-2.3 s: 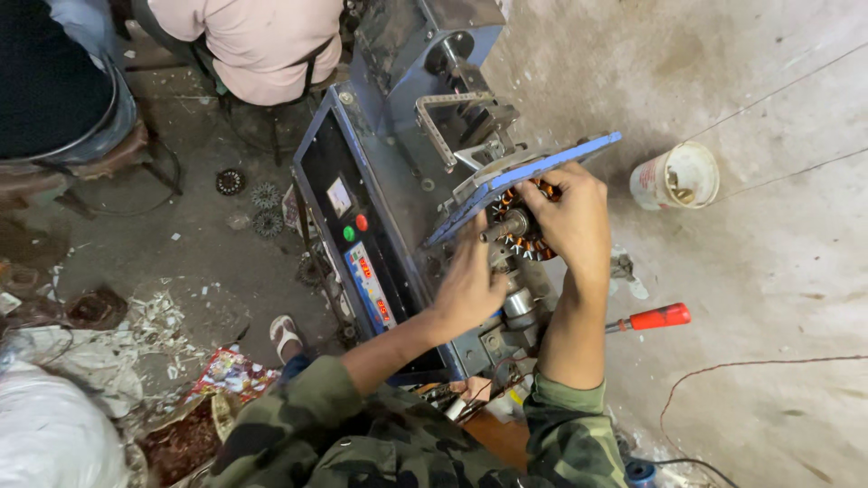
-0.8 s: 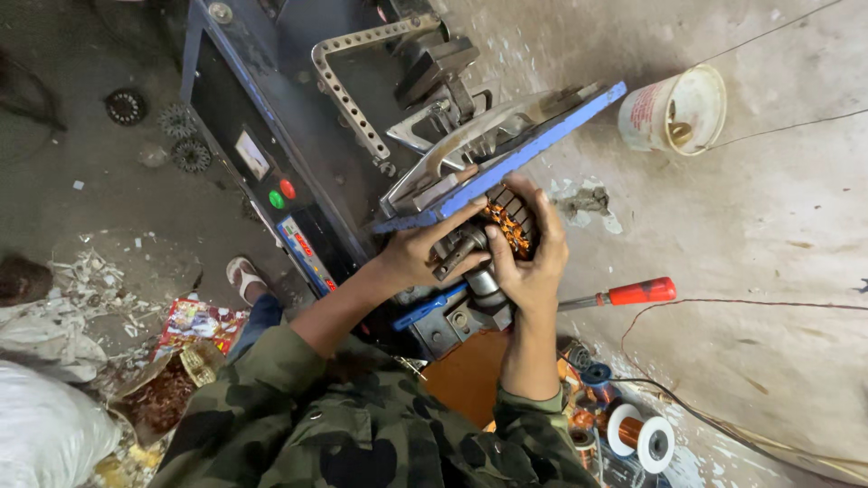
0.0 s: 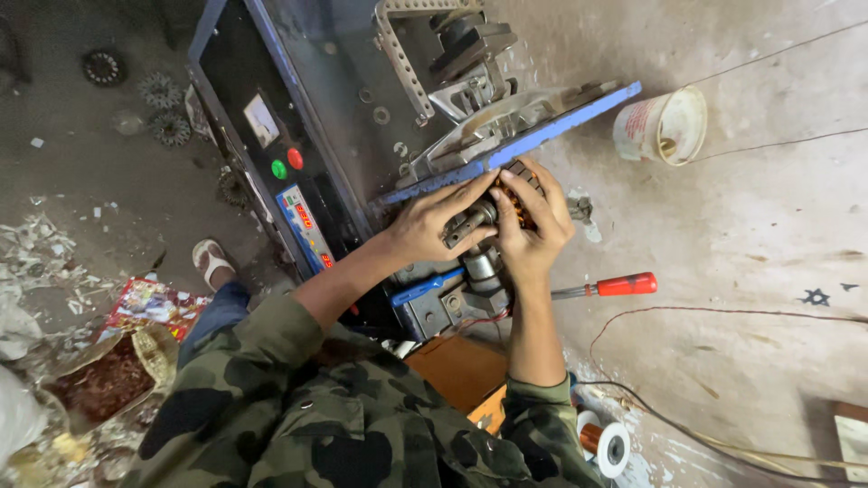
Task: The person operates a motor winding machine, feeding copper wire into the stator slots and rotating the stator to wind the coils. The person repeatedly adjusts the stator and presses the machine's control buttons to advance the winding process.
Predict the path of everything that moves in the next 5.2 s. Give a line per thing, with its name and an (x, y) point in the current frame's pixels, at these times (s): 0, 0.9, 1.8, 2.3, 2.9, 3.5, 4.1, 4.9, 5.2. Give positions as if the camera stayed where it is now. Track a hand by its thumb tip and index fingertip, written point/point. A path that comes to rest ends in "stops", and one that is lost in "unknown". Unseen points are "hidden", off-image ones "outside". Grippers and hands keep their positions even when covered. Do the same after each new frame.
copper-wound motor stator with shaft: (505, 206) (515, 188) (510, 189) (501, 186) (502, 190) (508, 177) (505, 179) (515, 183) (524, 193)
left hand: (492, 235)/(491, 168) (450, 172)/(489, 141) (460, 172)/(475, 188) (289, 196)/(269, 174) (345, 210)/(366, 215) (483, 143)/(497, 123) (479, 140)/(491, 136) (480, 171)/(497, 138) (505, 169)/(523, 151)
right hand: (494, 191)/(509, 173) (505, 168)/(520, 142) (506, 159)/(512, 127) (499, 161)/(507, 128) (494, 160)/(498, 127) (492, 164)/(502, 128) (498, 164)/(511, 133) (498, 169)/(510, 137) (499, 176)/(508, 137)

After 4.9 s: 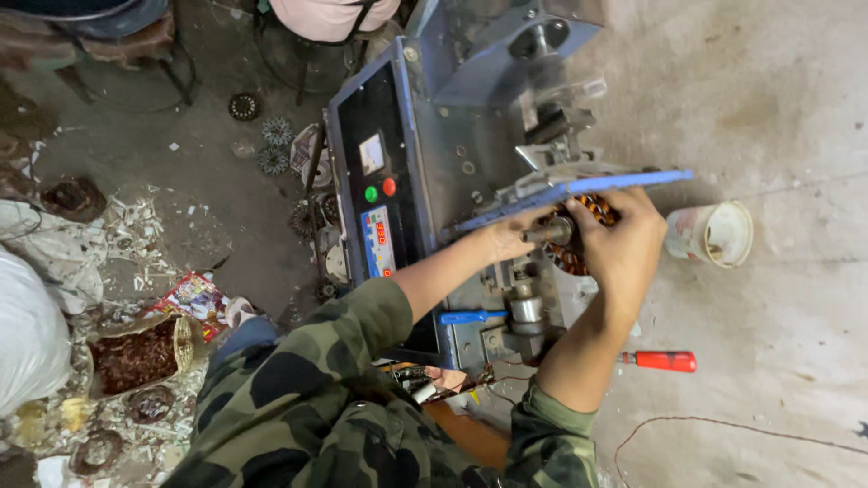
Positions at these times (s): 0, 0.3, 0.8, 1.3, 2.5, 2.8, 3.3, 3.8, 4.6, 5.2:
copper-wound motor stator with shaft: (575, 233) (580, 244) (583, 242) (594, 253) (605, 250) (600, 259) (600, 251) (595, 263) (604, 260) (603, 249)
left hand: (542, 223)/(561, 203) (562, 228)/(578, 221) (546, 241)/(577, 232) (569, 262)/(585, 252) (580, 237)/(593, 230) (553, 234)/(575, 232) (545, 235)/(568, 226) (542, 242)/(567, 238) (558, 233)/(571, 241) (548, 226)/(569, 221)
right hand: (573, 205)/(590, 183) (573, 211)/(589, 181) (577, 204)/(582, 172) (590, 208)/(592, 171) (602, 224)/(611, 204) (597, 228)/(603, 198) (605, 217)/(611, 184) (599, 220)/(604, 188) (596, 223)/(598, 189) (605, 213)/(609, 178)

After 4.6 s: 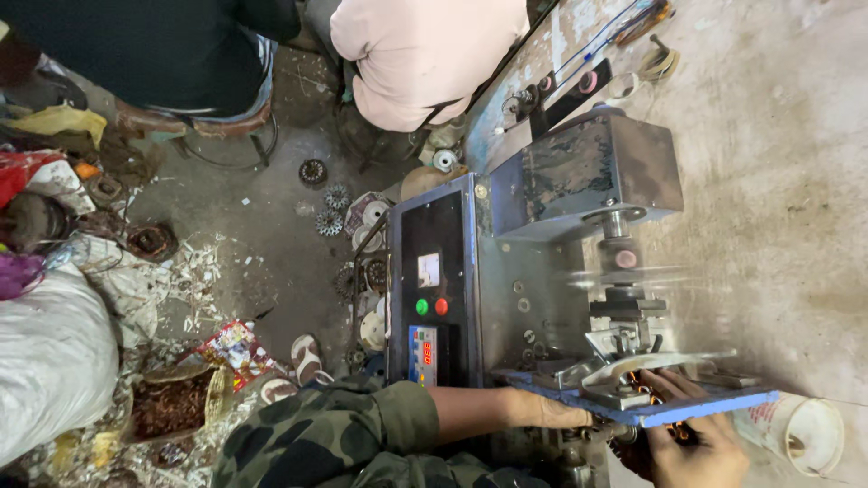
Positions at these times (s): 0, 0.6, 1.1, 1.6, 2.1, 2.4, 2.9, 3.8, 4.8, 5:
copper-wound motor stator with shaft: (648, 431) (648, 427) (638, 416) (638, 414) (644, 417) (647, 421) stops
left hand: (599, 371)/(613, 382) (589, 371)/(613, 367) (585, 369)/(603, 365) (582, 364)/(600, 363) (587, 377)/(614, 370) (595, 373)/(618, 375) (594, 371)/(611, 370) (592, 380)/(613, 376) (588, 379)/(611, 390) (589, 365)/(613, 376)
right hand: (643, 407)/(649, 375) (654, 404)/(662, 372) (654, 401)/(665, 370) (654, 396)/(666, 364) (657, 402)/(666, 366) (653, 406)/(663, 369) (648, 409)/(657, 371) stops

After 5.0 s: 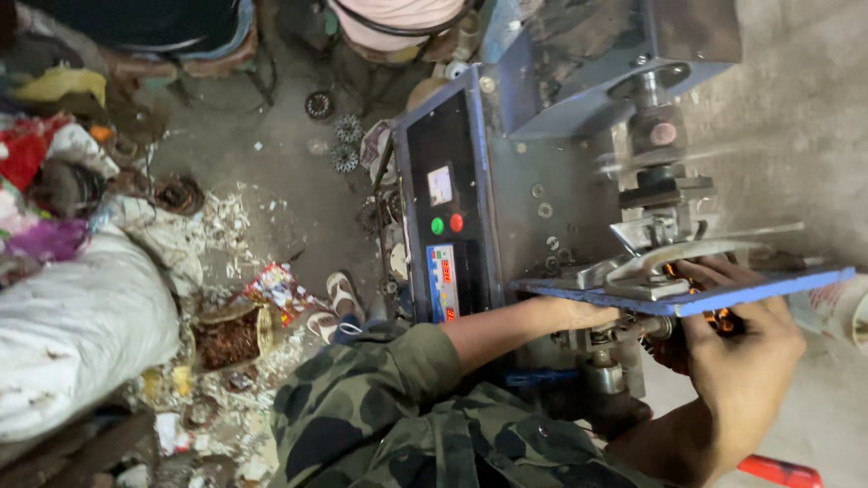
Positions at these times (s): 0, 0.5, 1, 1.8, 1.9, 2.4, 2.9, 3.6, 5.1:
copper-wound motor stator with shaft: (685, 327) (678, 323) (678, 327) (684, 320) (679, 318) (691, 291) (705, 291) (700, 306) (669, 322)
perforated metal winding arm with counterweight: (659, 146) (659, 146) (659, 146) (659, 146) (659, 146) (659, 146) (717, 125) (658, 145) (658, 145)
left hand: (624, 271)/(652, 280) (636, 271)/(661, 273) (624, 277)/(655, 280) (610, 281)/(637, 285) (608, 290)/(638, 297) (606, 304)/(630, 285) (787, 128)/(773, 117) (568, 200)/(555, 201) (632, 342)/(667, 298)
right hand: (690, 303)/(694, 264) (677, 300)/(682, 268) (675, 302)/(682, 269) (686, 306)/(690, 263) (686, 300)/(695, 259) (684, 299)/(693, 257) (691, 287)/(703, 250) (682, 288)/(704, 257) (653, 313)/(718, 302)

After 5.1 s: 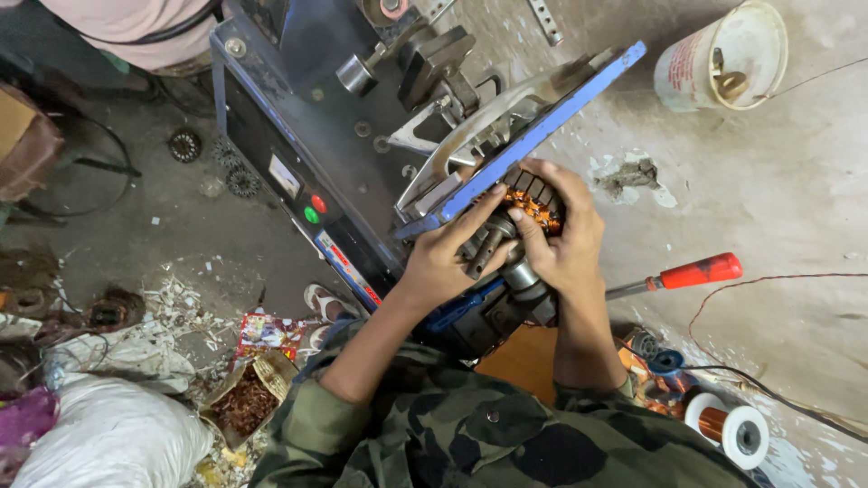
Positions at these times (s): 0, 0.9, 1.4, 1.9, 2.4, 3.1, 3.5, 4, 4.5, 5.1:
copper-wound motor stator with shaft: (521, 211) (542, 246) (524, 213) (531, 200) (536, 201) (513, 216) (525, 215) (494, 213) (521, 192) (522, 190)
left hand: (507, 248)/(496, 193) (535, 246)/(544, 182) (473, 181)/(497, 151) (488, 167)/(488, 162) (482, 180)/(493, 155) (328, 273)/(313, 243) (355, 289)/(332, 243) (408, 271)/(433, 248) (475, 176)/(486, 147) (473, 168)/(486, 145)
right hand: (510, 208)/(548, 166) (546, 231)/(549, 215) (499, 189)/(503, 165) (491, 184)/(489, 160) (497, 167)/(492, 141) (491, 182)/(488, 153) (512, 176)/(503, 149) (482, 176)/(478, 150) (492, 173)/(487, 136) (498, 167)/(489, 133)

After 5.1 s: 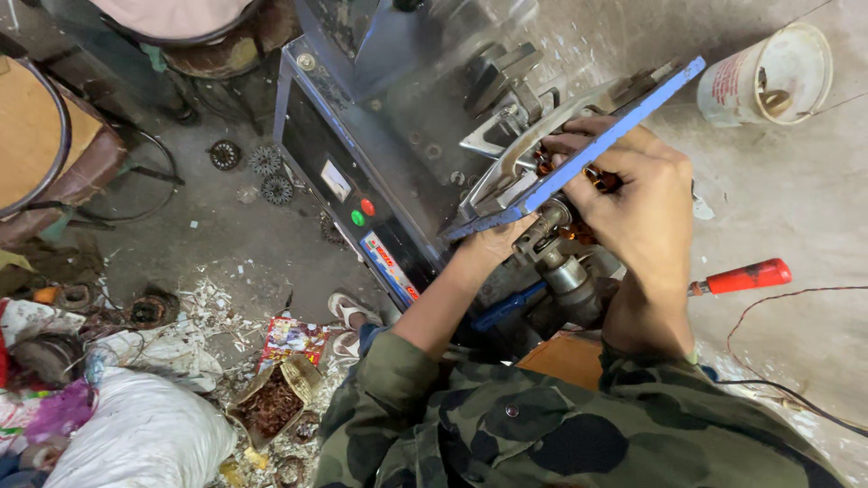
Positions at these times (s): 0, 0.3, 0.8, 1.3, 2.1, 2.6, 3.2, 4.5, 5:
copper-wound motor stator with shaft: (572, 198) (578, 200) (598, 199) (583, 207) (585, 215) (587, 195) (592, 213) (600, 210) (590, 217)
left hand: (514, 177)/(527, 155) (518, 175)/(533, 154) (570, 203)/(581, 185) (546, 194)/(573, 170) (523, 211)/(558, 170) (560, 188)/(568, 161) (527, 189)/(549, 178) (536, 173)/(547, 165) (536, 203)/(563, 156)
right hand: (562, 171)/(556, 137) (558, 163)/(554, 136) (545, 180)/(539, 151) (544, 189)/(537, 160) (549, 197)/(539, 162) (546, 188)/(544, 151) (561, 183)/(558, 158) (552, 201)/(545, 168) (560, 203)/(549, 174)

